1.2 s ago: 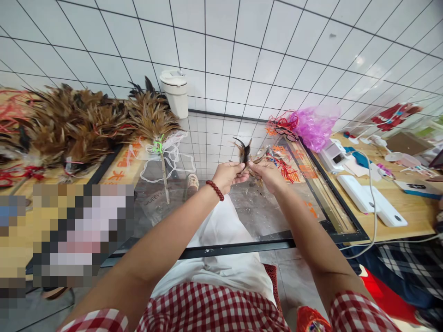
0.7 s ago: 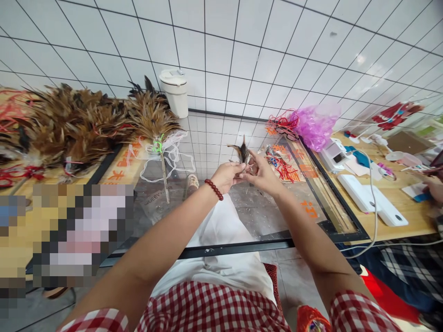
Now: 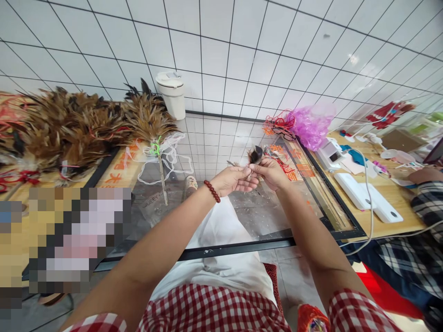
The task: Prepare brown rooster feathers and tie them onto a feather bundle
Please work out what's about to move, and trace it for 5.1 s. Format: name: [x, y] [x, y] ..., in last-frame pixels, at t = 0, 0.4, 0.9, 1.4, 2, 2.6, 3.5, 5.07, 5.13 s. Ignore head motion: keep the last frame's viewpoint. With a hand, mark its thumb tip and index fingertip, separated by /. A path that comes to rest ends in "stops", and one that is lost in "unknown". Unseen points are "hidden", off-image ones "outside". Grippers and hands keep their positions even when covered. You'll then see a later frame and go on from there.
small bunch of brown and black feathers: [255, 158] [233, 146] [227, 144] [238, 149] [247, 158] [224, 147] [223, 142] [214, 140] [213, 140]
left hand: [255, 171]/[255, 177] [237, 158]/[240, 161] [233, 154]/[235, 157] [241, 160]/[242, 164] [248, 171]/[249, 175] [231, 157]/[233, 160] [234, 152]/[234, 158] [226, 153]/[223, 154] [225, 153]/[222, 153]
right hand: [249, 167]/[253, 172] [255, 165]/[257, 167] [251, 164]/[252, 166] [256, 157]/[258, 158] [255, 157]/[256, 158] [261, 163]/[255, 158] [245, 147]/[246, 151] [243, 152]/[242, 159] [250, 148]/[248, 155]

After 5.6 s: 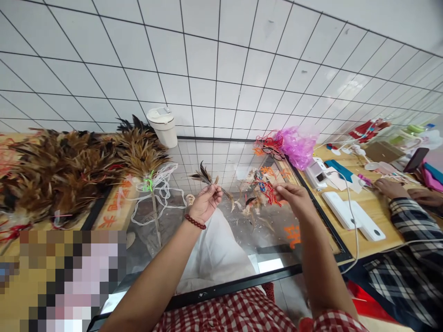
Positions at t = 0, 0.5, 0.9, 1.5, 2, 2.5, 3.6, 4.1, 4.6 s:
small bunch of brown and black feathers: [205, 176] [206, 173] [204, 169] [219, 176] [223, 178] [220, 176] [218, 175] [231, 177] [216, 175]
left hand: [217, 186]/[216, 188] [218, 180]/[216, 182] [216, 178]/[215, 180] [226, 185]/[227, 187] [227, 189]/[227, 191] [228, 186]/[226, 191] [226, 185]/[227, 186] [233, 190]/[233, 196] [225, 184]/[224, 186]
right hand: [277, 189]/[276, 191] [348, 292]/[337, 283] [236, 202]/[239, 205] [231, 180]/[232, 184] [231, 182]/[231, 183] [227, 189]/[226, 187] [231, 190]/[225, 189] [228, 186]/[229, 192] [226, 188]/[228, 187]

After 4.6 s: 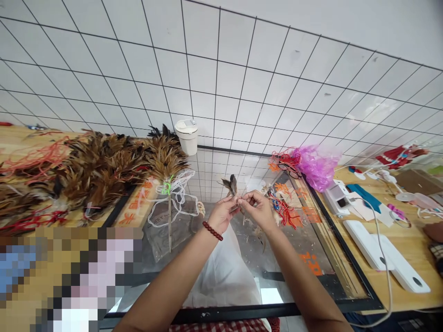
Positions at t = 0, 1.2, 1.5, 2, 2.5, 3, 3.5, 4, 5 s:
small bunch of brown and black feathers: [232, 186] [230, 188] [227, 185] [224, 181] [230, 176] [244, 180] [242, 182] [243, 181] [235, 176]
left hand: [240, 196]/[239, 198] [238, 197]/[238, 198] [236, 195]/[237, 197] [233, 189]/[232, 194] [237, 186]/[236, 189] [250, 191]/[247, 195] [249, 193]/[247, 197] [247, 190]/[247, 194] [241, 183]/[241, 187]
right hand: [241, 200]/[242, 200] [241, 205]/[239, 204] [243, 209]/[246, 208] [239, 188]/[237, 189] [243, 190]/[241, 191] [253, 192]/[248, 195] [250, 189]/[248, 188] [244, 191]/[245, 185] [250, 190]/[251, 192]

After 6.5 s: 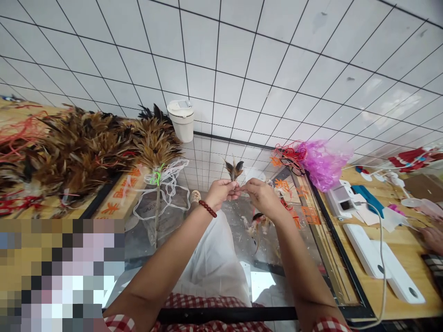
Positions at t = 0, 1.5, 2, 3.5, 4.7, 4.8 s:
small bunch of brown and black feathers: [234, 172] [240, 179] [230, 170] [256, 181] [262, 184] [262, 185]
left hand: [239, 182]/[238, 186] [239, 190]/[235, 196] [232, 182]/[233, 185] [253, 195]/[253, 197] [255, 196]/[255, 200] [254, 198]/[255, 201]
right hand: [248, 191]/[239, 191] [239, 190]/[235, 192] [247, 216]/[251, 215] [246, 187]/[246, 190] [251, 191]/[254, 193] [252, 192]/[255, 195]

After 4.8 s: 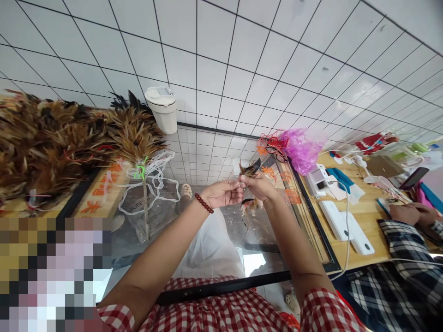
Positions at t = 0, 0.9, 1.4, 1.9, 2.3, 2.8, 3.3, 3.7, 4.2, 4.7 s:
small bunch of brown and black feathers: [248, 172] [227, 162] [238, 167] [237, 168] [236, 169] [237, 168] [242, 173] [244, 170] [235, 166] [206, 151]
left hand: [242, 185]/[243, 187] [229, 174]/[231, 176] [239, 179]/[238, 181] [238, 179]/[239, 182] [240, 182]/[239, 185] [241, 180]/[240, 185] [244, 186]/[241, 190] [246, 184]/[246, 190] [238, 176]/[238, 179] [213, 162]/[215, 163]
right hand: [240, 178]/[243, 181] [252, 193]/[257, 198] [247, 171]/[247, 174] [244, 169]/[245, 172] [241, 173]/[243, 171] [239, 179]/[240, 180] [243, 183]/[242, 183] [239, 180]/[243, 184] [238, 182]/[240, 165] unknown

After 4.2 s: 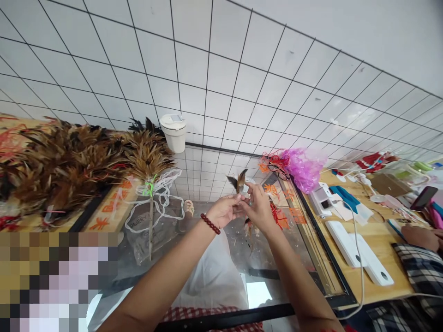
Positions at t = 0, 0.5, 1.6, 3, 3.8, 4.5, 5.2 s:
small bunch of brown and black feathers: [239, 184] [212, 169] [221, 172] [233, 182] [240, 188] [228, 177] [234, 181]
dark-tipped brown feather: [248, 221] hidden [242, 204] hidden hidden hidden hidden
left hand: [242, 193]/[242, 196] [218, 179]/[220, 181] [228, 183]/[228, 186] [233, 193]/[232, 197] [239, 196]/[235, 201] [231, 188]/[232, 192] [238, 191]/[238, 195]

